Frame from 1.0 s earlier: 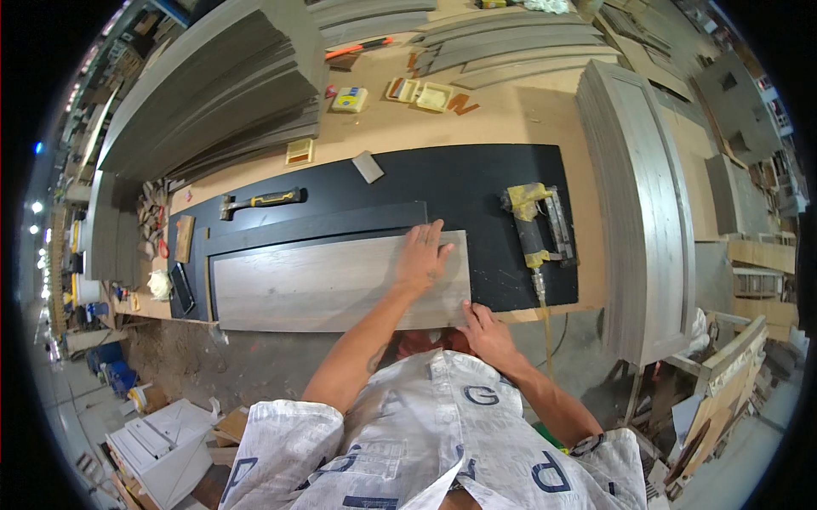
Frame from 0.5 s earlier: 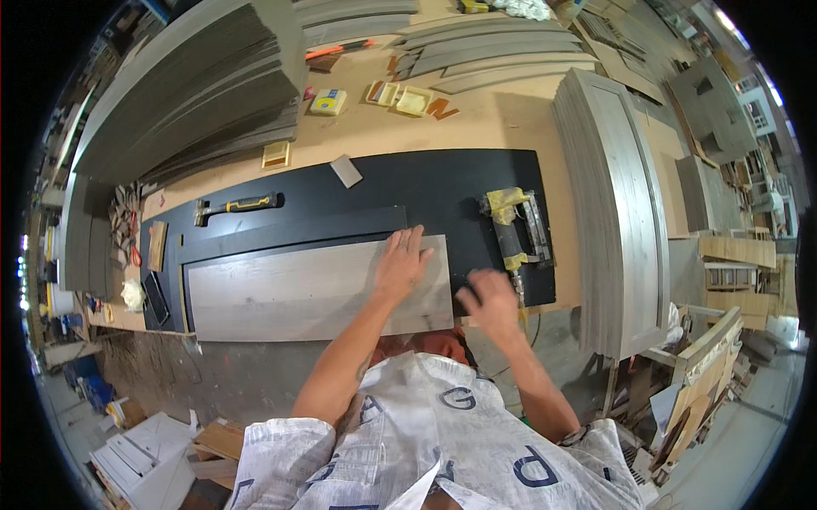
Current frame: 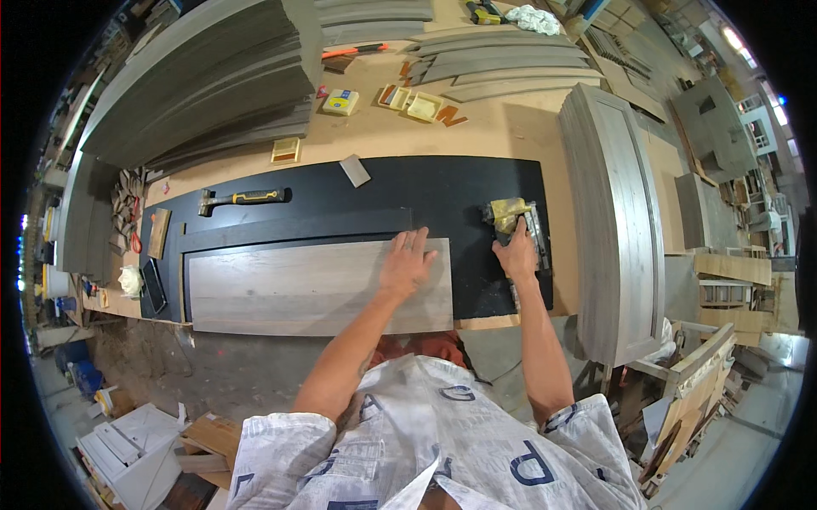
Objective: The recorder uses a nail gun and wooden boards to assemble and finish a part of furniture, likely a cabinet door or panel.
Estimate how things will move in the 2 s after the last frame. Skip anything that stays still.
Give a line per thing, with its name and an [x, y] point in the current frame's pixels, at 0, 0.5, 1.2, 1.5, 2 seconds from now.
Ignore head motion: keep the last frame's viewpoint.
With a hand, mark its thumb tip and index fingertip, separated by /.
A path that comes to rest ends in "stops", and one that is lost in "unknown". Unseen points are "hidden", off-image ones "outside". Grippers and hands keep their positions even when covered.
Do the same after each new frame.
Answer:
yellow pneumatic nail gun: [514, 227] [494, 266] [485, 302] [480, 298] [477, 292]
right hand: [496, 246]/[523, 220] [490, 268]/[493, 272] [483, 302]/[489, 309] [480, 299]/[485, 305] [470, 293]/[488, 299]

